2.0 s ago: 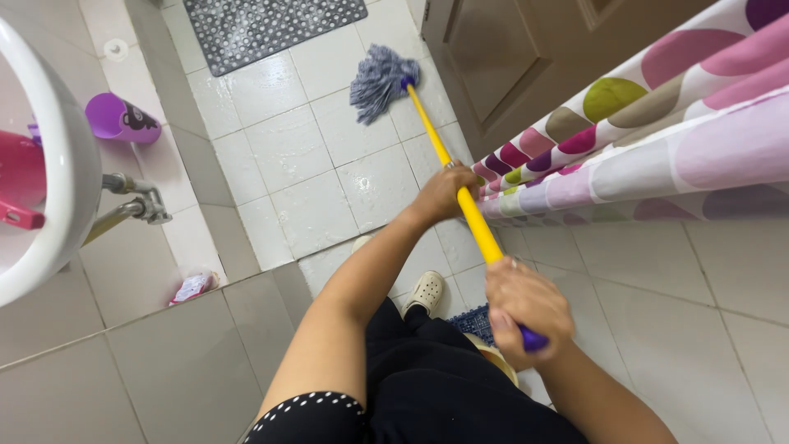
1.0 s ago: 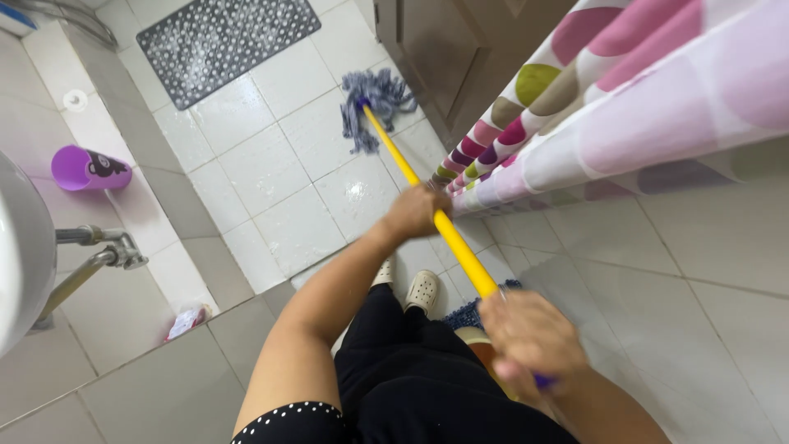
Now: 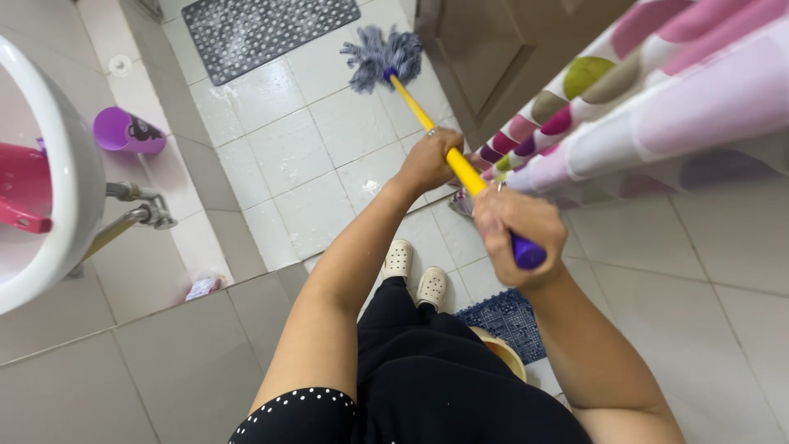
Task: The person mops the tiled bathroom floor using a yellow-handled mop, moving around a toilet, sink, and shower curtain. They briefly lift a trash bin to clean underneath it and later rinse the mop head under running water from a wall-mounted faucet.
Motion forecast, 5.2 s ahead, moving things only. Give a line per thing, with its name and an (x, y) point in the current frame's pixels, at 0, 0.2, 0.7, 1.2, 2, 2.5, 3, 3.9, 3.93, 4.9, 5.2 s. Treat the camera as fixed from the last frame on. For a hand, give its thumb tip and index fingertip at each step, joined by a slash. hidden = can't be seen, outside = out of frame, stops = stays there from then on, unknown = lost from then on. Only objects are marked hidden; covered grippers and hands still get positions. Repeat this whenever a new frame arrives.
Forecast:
yellow-handled string mop: (423, 117) (461, 173) (458, 205) (309, 210) (405, 214) (415, 210) (261, 176) (140, 57) (140, 55) outside outside
left hand: (475, 159)/(453, 154) (497, 206)/(481, 205) (494, 238)/(485, 238) (372, 219)/(362, 227) (471, 229)/(461, 235) (475, 238)/(471, 238) (327, 192)/(317, 196) (259, 89)/(246, 108) (257, 90)/(246, 107) outside outside
right hand: (490, 214)/(485, 224) (541, 325)/(542, 338) (532, 432)/(561, 419) (405, 321)/(423, 326) (573, 399)/(581, 404) (569, 440)/(572, 409) (333, 269)/(353, 269) (183, 93)/(200, 80) (184, 91)/(201, 80) outside outside

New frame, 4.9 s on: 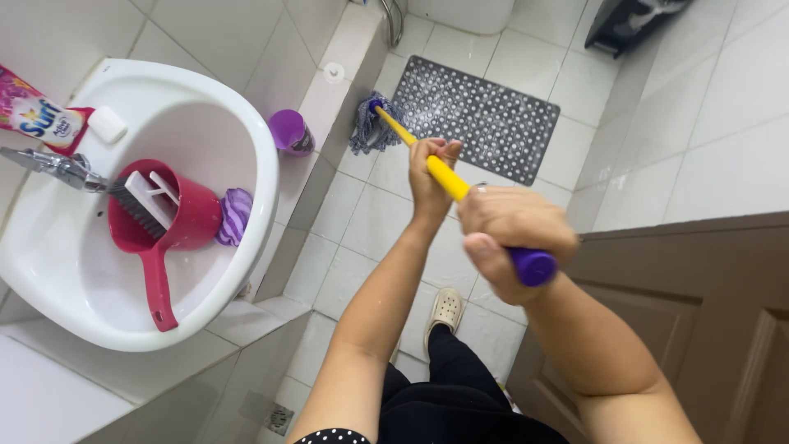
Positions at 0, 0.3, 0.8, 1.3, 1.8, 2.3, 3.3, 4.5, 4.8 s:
yellow-handled string mop: (406, 136) (430, 96) (410, 135) (335, 260) (252, 417) (264, 365) (353, 200) (361, 282) (382, 219)
left hand: (455, 144)/(442, 154) (492, 119)/(473, 131) (454, 172)/(444, 170) (378, 300)/(361, 309) outside outside (378, 294)/(361, 284) (371, 377)/(375, 364) (386, 309)/(366, 282)
right hand: (470, 232)/(487, 245) (502, 276)/(521, 270) (412, 216)/(428, 214) (323, 365)/(338, 359) (284, 427)/(263, 418) (274, 393)/(281, 381) (357, 288)/(361, 267) (375, 369)/(361, 337) (401, 340)/(401, 303)

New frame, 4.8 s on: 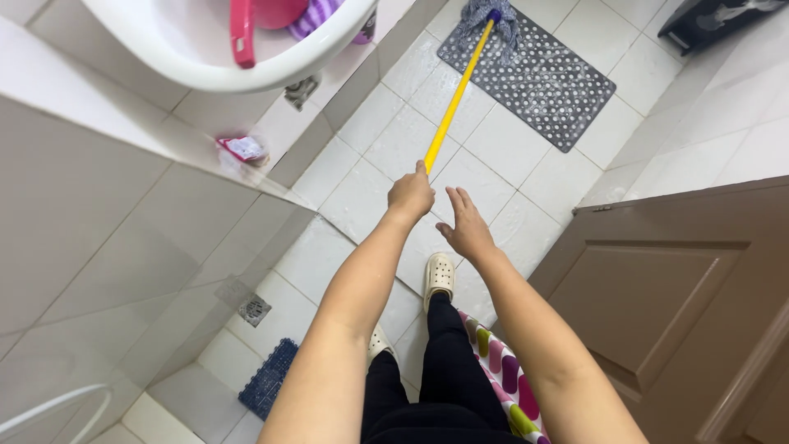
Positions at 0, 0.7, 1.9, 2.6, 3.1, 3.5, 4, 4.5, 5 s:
yellow-handled string mop: (460, 90) (449, 153) (625, 94) (553, 189) (543, 244) (537, 304) (424, 258) (448, 310) (483, 356)
left hand: (432, 192)/(417, 161) (361, 293)/(366, 246) (582, 163)/(576, 169) (524, 273)/(521, 261) (522, 291)/(512, 285) (520, 344)/(513, 340) (427, 299)/(416, 299) (461, 356)/(443, 353) (480, 400)/(472, 394)
right hand: (438, 227)/(450, 188) (368, 249)/(377, 244) (580, 161)/(576, 157) (493, 280)/(504, 278) (503, 351)/(510, 345) outside outside outside outside

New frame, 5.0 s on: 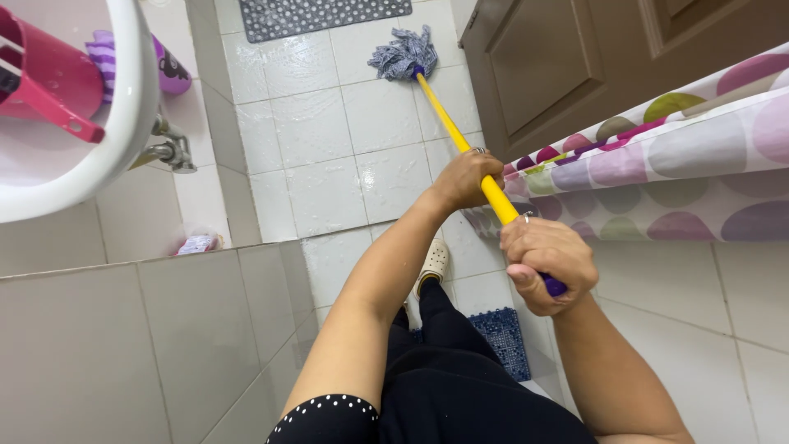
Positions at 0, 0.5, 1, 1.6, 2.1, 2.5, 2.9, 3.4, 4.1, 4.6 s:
yellow-handled string mop: (451, 128) (324, 163) (333, 150) (475, 93) outside outside outside outside outside outside
left hand: (499, 183)/(490, 184) (395, 202)/(384, 207) (395, 165)/(387, 179) (492, 167)/(486, 167) (504, 42)/(513, 23) (562, 34)/(533, 39) outside outside outside outside
right hand: (511, 263)/(524, 263) (397, 294)/(417, 293) (435, 245)/(451, 258) (486, 228)/(499, 239) (500, 17)/(507, 22) (551, 9)/(563, 13) outside outside outside outside

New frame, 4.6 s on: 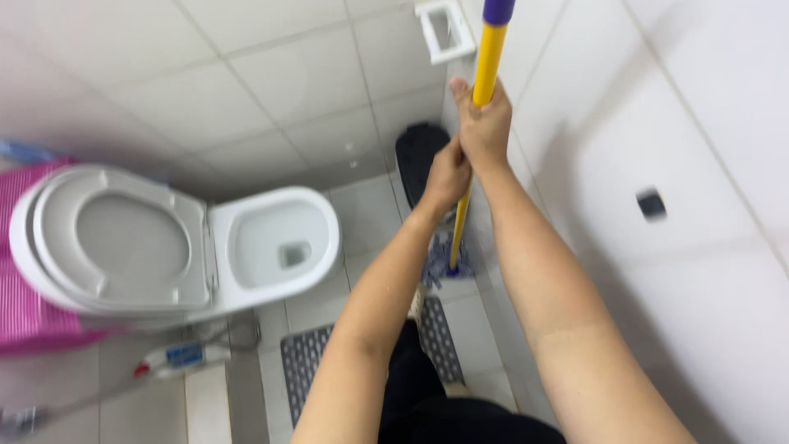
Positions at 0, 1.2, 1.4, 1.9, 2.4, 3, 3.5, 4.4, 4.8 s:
yellow-handled string mop: (465, 197) (451, 107) (457, 108) (463, 116) (477, 146) (502, 298) outside outside outside
black pedal trash bin: (420, 160) (433, 184) (432, 188) (377, 203) stops
left hand: (473, 150)/(476, 133) (422, 200)/(402, 201) (417, 202)/(409, 205) (368, 220)/(358, 224) (390, 209)/(371, 204) (513, 293)/(502, 262) outside outside outside
right hand: (453, 83)/(466, 98) (450, 76)/(462, 85) (461, 73)/(475, 83) (473, 76)/(487, 92) (486, 100)/(496, 113) (488, 279)/(505, 289) outside outside outside

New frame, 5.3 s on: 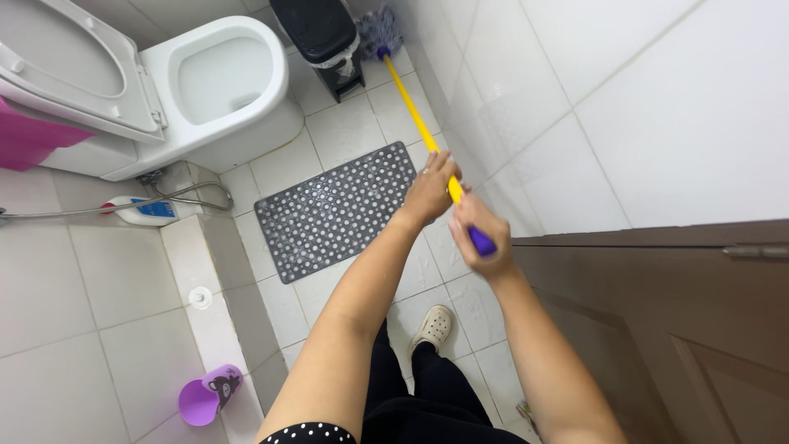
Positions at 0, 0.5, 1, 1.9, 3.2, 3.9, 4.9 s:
yellow-handled string mop: (423, 130) (444, 194) (398, 112) (333, 233) (303, 114) (342, 72) (346, 164)
left hand: (463, 187)/(458, 173) (497, 245)/(471, 245) (429, 167)/(430, 146) (393, 249)/(384, 257) (354, 136)/(342, 141) (392, 106)/(378, 111) (412, 189)/(394, 201)
right hand: (456, 219)/(458, 222) (495, 347)/(509, 350) (405, 174)/(417, 179) (384, 356)/(400, 360) (316, 189)/(328, 191) (349, 151)/(364, 152) (407, 271)/(419, 281)

